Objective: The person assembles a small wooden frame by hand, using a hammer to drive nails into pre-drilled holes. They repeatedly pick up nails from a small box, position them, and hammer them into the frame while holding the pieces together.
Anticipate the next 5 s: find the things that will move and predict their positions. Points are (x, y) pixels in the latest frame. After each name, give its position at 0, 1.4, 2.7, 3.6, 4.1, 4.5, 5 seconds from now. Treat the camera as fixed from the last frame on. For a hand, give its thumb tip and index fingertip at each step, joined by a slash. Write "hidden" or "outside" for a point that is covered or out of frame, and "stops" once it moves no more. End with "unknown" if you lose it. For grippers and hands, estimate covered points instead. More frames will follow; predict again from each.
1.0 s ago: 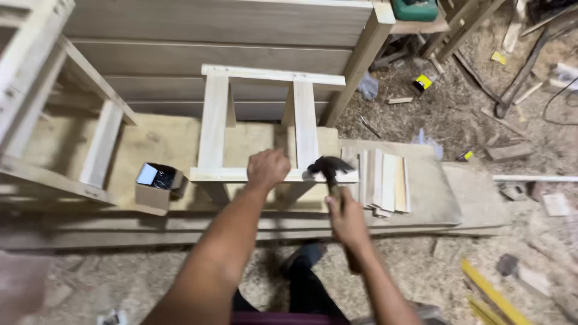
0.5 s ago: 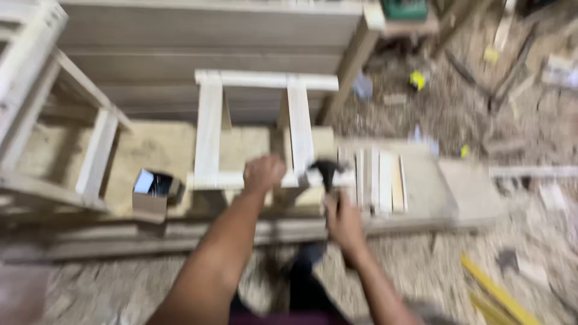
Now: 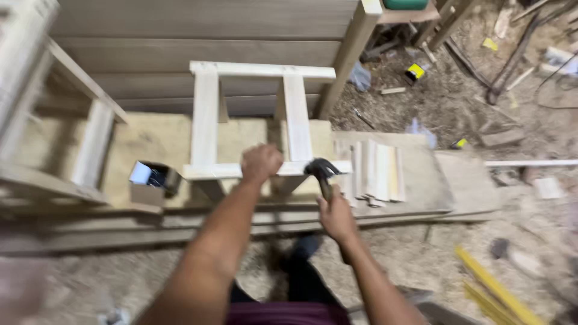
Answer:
claw hammer with wooden handle: (327, 192) (297, 174) (276, 205) (269, 105) (297, 106) (308, 136) (296, 150)
left hand: (276, 153)/(276, 153) (250, 148)/(250, 149) (248, 152)/(211, 123) (223, 104)/(212, 90) (266, 107)/(266, 90) (306, 142)/(308, 138) (303, 159)/(299, 156)
right hand: (317, 195)/(326, 190) (291, 179)/(300, 176) (279, 208)/(276, 201) (262, 115)/(273, 114) (291, 114)/(302, 112) (307, 147)/(312, 136) (292, 152)/(298, 147)

